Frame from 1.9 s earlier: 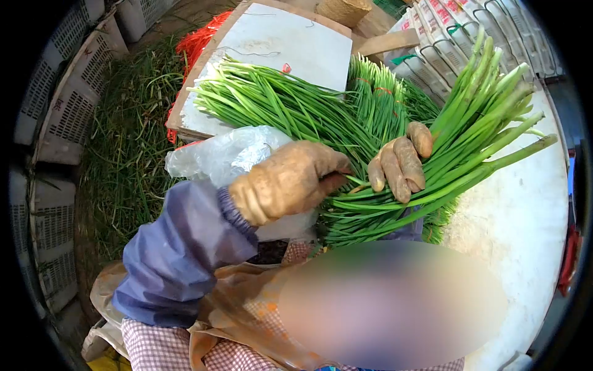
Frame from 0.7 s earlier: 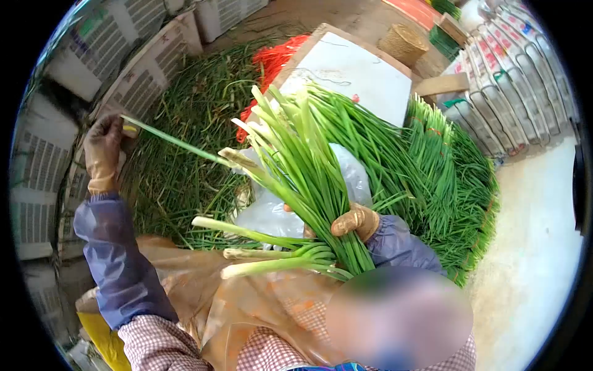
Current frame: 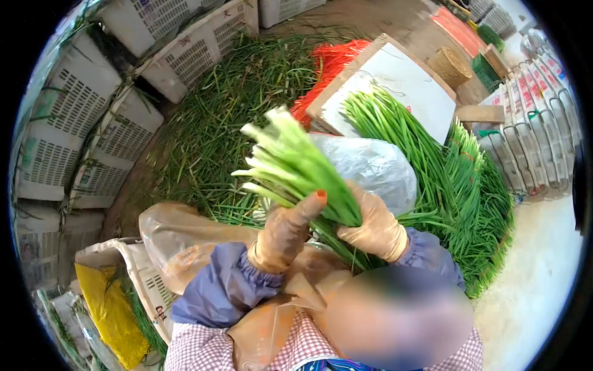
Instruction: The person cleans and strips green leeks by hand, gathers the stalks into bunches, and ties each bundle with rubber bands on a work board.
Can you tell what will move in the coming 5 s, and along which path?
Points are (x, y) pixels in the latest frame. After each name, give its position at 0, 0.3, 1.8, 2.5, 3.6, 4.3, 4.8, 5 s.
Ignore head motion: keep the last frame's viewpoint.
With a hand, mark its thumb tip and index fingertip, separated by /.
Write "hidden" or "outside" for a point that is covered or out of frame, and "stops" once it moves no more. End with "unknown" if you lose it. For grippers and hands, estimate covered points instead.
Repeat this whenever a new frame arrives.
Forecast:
bunch of green leeks: (320, 185) (280, 202) (192, 240) (195, 233) (192, 235) (199, 231) (211, 240) (206, 243)
yellowed leek leaf: hidden hidden (184, 230) (196, 228) (195, 215) (199, 215) (253, 121) hidden
left hand: (321, 199)/(317, 168) (249, 184)/(261, 152) (134, 228)/(131, 183) (147, 221)/(147, 188) (149, 222)/(149, 187) (154, 219)/(153, 187) (138, 226)/(137, 194) (130, 233)/(126, 201)
right hand: (332, 222)/(328, 182) (308, 216)/(303, 182) (218, 233)/(222, 228) (223, 232)/(204, 230) (208, 222)/(215, 217) (217, 216)/(220, 216) (253, 55)/(255, 46) (226, 147)/(222, 138)

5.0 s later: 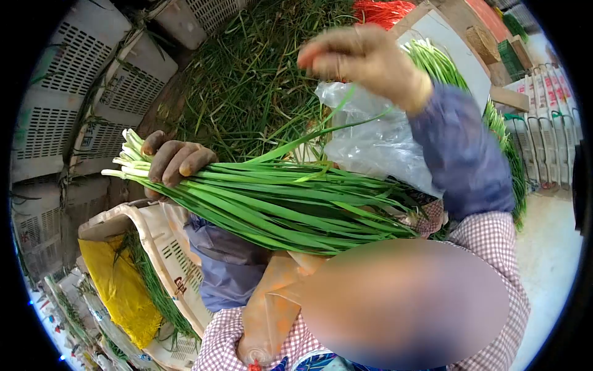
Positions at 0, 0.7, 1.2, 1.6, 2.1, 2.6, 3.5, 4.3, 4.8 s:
bunch of green leeks: (264, 199) (259, 193) (258, 191) (256, 184) (264, 181) (274, 187) (243, 160) (247, 190) (238, 190)
green leek leaf with wilted tip: (292, 146) (280, 139) outside hidden hidden hidden hidden hidden hidden
left hand: (151, 194)/(145, 148) (165, 188)/(162, 140) (177, 187)/(180, 136) (173, 165)/(179, 122) (178, 162)/(183, 122) (182, 158)/(191, 114) (205, 139)/(216, 105) (225, 155)/(233, 107) (162, 131)/(164, 93)
right hand: (315, 71)/(303, 62) (353, 145)/(339, 134) unknown

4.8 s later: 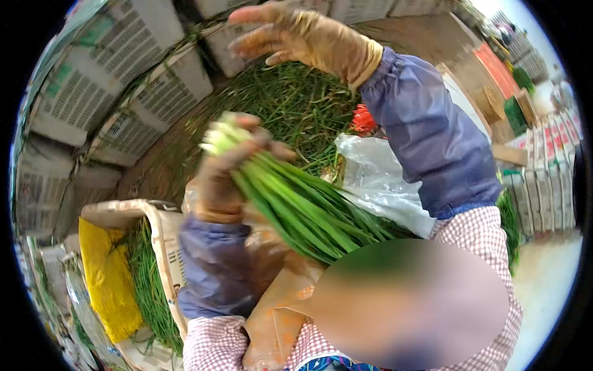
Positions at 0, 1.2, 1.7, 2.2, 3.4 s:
bunch of green leeks: (289, 202) (446, 147) (477, 217) (444, 171) (458, 152)
left hand: (243, 144)/(244, 116) (500, 144)/(469, 91) (291, 199)/(297, 192) (461, 181)/(450, 148) (461, 154)/(467, 142)
right hand: (252, 26)/(232, 40) (410, 147)/(419, 114) (524, 211)/(524, 178) (432, 189)/(434, 161) (471, 215)/(472, 214)

